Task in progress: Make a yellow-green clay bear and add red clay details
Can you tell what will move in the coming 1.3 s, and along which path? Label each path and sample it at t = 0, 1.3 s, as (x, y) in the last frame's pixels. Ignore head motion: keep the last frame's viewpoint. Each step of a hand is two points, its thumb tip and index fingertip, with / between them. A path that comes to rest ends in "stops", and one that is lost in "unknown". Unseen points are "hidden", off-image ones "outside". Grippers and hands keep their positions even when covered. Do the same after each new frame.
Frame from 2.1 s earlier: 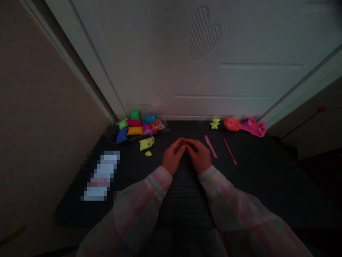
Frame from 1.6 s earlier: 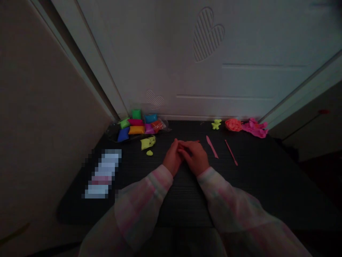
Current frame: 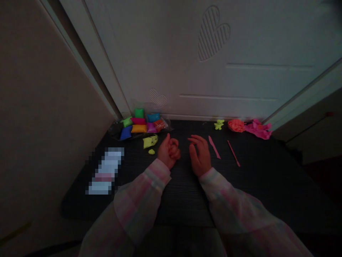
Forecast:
left hand: (170, 135)/(178, 143) (184, 140)/(195, 140)
right hand: (192, 146)/(188, 140) (177, 153)/(175, 138)

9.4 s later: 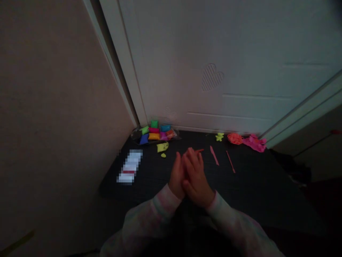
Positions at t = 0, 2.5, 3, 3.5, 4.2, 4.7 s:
red clay stick: (199, 151) (199, 151) (199, 151) (196, 151) (189, 150) (189, 150)
red clay ball: hidden hidden hidden (178, 157) (184, 147) (185, 148)
left hand: (179, 154)/(193, 149) (189, 166)/(193, 159) (186, 166)/(195, 165) (179, 154)/(180, 153) (182, 148)/(182, 144) (184, 150)/(183, 145)
right hand: (180, 184)/(181, 156) (185, 174)/(183, 153) (184, 164)/(183, 152) (197, 153)/(194, 149) (189, 154)/(187, 151) (189, 154)/(188, 152)

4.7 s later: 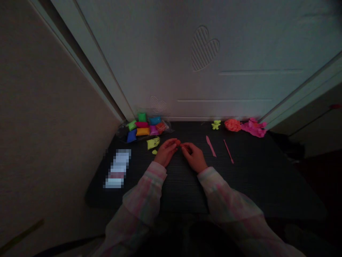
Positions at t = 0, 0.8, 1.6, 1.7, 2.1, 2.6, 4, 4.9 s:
right hand: (182, 149)/(181, 146) (191, 143)/(184, 142) (182, 147)/(181, 148) (183, 147)/(182, 148) (182, 148)/(181, 145) (183, 147)/(181, 147) (183, 146)/(182, 145) (182, 149)/(182, 145)

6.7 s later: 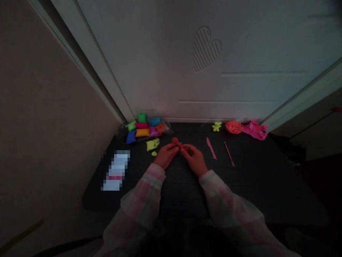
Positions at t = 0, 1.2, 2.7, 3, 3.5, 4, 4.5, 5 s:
red clay stick: (181, 145) (181, 149) (181, 146) (181, 146) (182, 145) (184, 145) (181, 142) (184, 151)
red clay ball: (175, 141) (184, 145) (188, 143) (189, 141) (190, 141) (191, 140) (187, 137) (187, 142)
right hand: (181, 151)/(180, 147) (187, 150)/(186, 141) (187, 148)/(188, 141) (189, 146)/(189, 140) (190, 145)/(191, 139) (192, 144)/(192, 137) (185, 148)/(184, 142) (185, 149)/(181, 150)

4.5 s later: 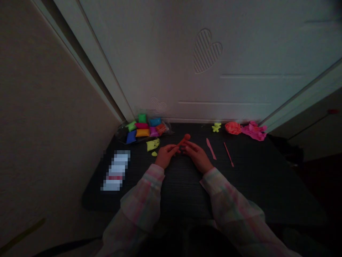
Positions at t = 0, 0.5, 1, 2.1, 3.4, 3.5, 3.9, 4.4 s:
red clay stick: (181, 143) (184, 152) (184, 147) (184, 149) (182, 147) stops
red clay ball: (187, 137) (187, 143) (177, 145) (175, 147) (175, 146) stops
left hand: (179, 148)/(180, 148) (175, 144)/(178, 144) (178, 150)/(176, 143) (179, 148)/(177, 146) (175, 145)/(174, 143) (174, 145)/(173, 143) (173, 144)/(172, 142) (172, 144)/(171, 142)
right hand: (185, 148)/(184, 142) (185, 150)/(182, 150) (183, 152)/(182, 145) (182, 152)/(181, 148) (184, 151)/(183, 146) stops

